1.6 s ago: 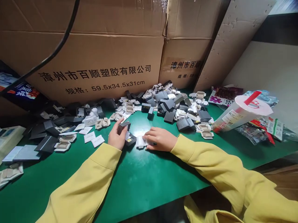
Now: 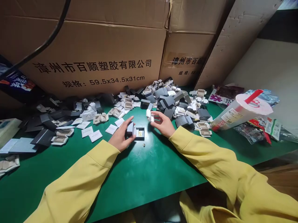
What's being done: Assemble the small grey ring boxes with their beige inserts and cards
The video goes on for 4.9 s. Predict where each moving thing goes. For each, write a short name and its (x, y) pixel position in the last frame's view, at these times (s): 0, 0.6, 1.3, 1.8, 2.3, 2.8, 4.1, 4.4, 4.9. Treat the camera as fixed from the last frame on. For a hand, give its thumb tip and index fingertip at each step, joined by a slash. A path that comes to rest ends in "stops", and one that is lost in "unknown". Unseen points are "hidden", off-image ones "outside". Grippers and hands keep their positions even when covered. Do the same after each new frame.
beige box insert: (151, 116) (142, 128) (142, 129) (142, 130) (142, 131) (142, 131) (145, 133) stops
left hand: (135, 135)/(133, 117) (139, 138)/(133, 117) (139, 137)/(134, 118) (138, 138)/(135, 119) (138, 137)/(136, 120) (139, 138)/(137, 123) (142, 137)/(137, 127) stops
right hand: (151, 124)/(150, 114) (144, 136)/(143, 126) (143, 138)/(142, 133) (143, 138)/(143, 134) (144, 139)/(142, 135) (144, 139)/(143, 136) (142, 138)/(139, 129) (143, 139)/(139, 132) (142, 139)/(139, 133)

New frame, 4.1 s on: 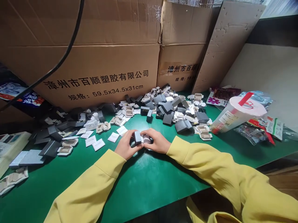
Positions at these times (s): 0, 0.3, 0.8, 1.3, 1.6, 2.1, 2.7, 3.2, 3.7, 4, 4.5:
right hand: (143, 145)/(140, 136) (144, 145)/(140, 139) (143, 146)/(140, 140) (143, 145)/(140, 139) (144, 146)/(142, 141) (144, 148)/(145, 143) (142, 147)/(143, 142) (142, 148)/(142, 144) (142, 149)/(144, 145) (143, 150)/(143, 145) (142, 149)/(143, 147)

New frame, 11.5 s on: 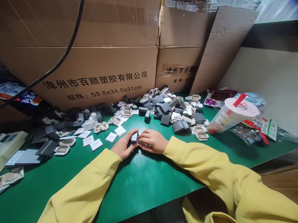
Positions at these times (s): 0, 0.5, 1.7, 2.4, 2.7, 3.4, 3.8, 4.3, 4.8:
beige box insert: hidden (143, 137) (140, 138) (142, 142) (142, 142) (142, 143) (142, 138) stops
right hand: (140, 146)/(139, 144) (140, 141)/(138, 133) (141, 138)/(136, 131) (141, 138)/(140, 137) (140, 137)/(140, 137) (141, 138)/(142, 138) (139, 139)/(137, 133) (140, 139)/(136, 130) (139, 140)/(136, 131)

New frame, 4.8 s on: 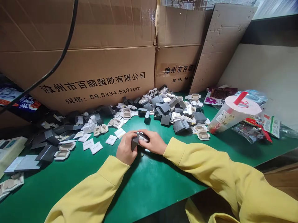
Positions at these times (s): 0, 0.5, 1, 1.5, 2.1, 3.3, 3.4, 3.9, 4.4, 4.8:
grey ring box: (137, 140) (137, 142) (136, 140) (138, 141) (139, 142) (172, 106) (169, 106) hidden hidden hidden
white card: (120, 133) (120, 133) (120, 133) (120, 133) (120, 133) (120, 133) (120, 133) (127, 135) (136, 137) (138, 139)
beige box insert: (116, 123) (116, 123) (116, 123) (116, 123) (116, 123) (116, 123) (116, 123) (115, 124) (135, 130) (140, 129)
beige box insert: (101, 129) (101, 129) (101, 129) (101, 129) (101, 129) (101, 129) (101, 129) (103, 127) (114, 125) hidden
left hand: (135, 143)/(137, 137) (136, 144)/(139, 138) (142, 140)/(135, 134) (146, 143)/(138, 135) (146, 144)/(140, 136) (168, 119)/(170, 105) (159, 123)/(160, 112) (127, 127)/(126, 122) (133, 130)/(137, 121) (133, 133)/(134, 129)
right hand: (140, 142)/(136, 132) (140, 142)/(137, 136) (140, 139)/(136, 136) (140, 138)/(140, 138) (141, 138)/(142, 139) (179, 107)/(174, 101) (169, 114)/(163, 108) (151, 124)/(148, 120) (150, 126)/(147, 124) (148, 127)/(145, 126)

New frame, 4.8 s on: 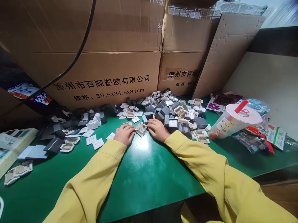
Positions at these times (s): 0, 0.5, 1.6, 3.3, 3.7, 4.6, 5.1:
white card: (98, 144) (98, 144) (98, 144) hidden hidden (110, 147) hidden
white card: (91, 140) (91, 140) (91, 140) hidden hidden (103, 155) hidden
white card: (132, 138) (126, 141) (126, 141) (126, 141) (126, 141) (126, 141) hidden
beige box insert: (141, 129) (144, 132) (146, 122) (143, 128) (143, 128) (143, 128) hidden
left hand: (134, 132)/(135, 129) (137, 135)/(141, 131) (127, 129)/(129, 124) (104, 127)/(97, 119) unknown
right hand: (149, 128)/(146, 127) (145, 135)/(141, 124) (147, 126)/(148, 119) (141, 138)/(144, 140) stops

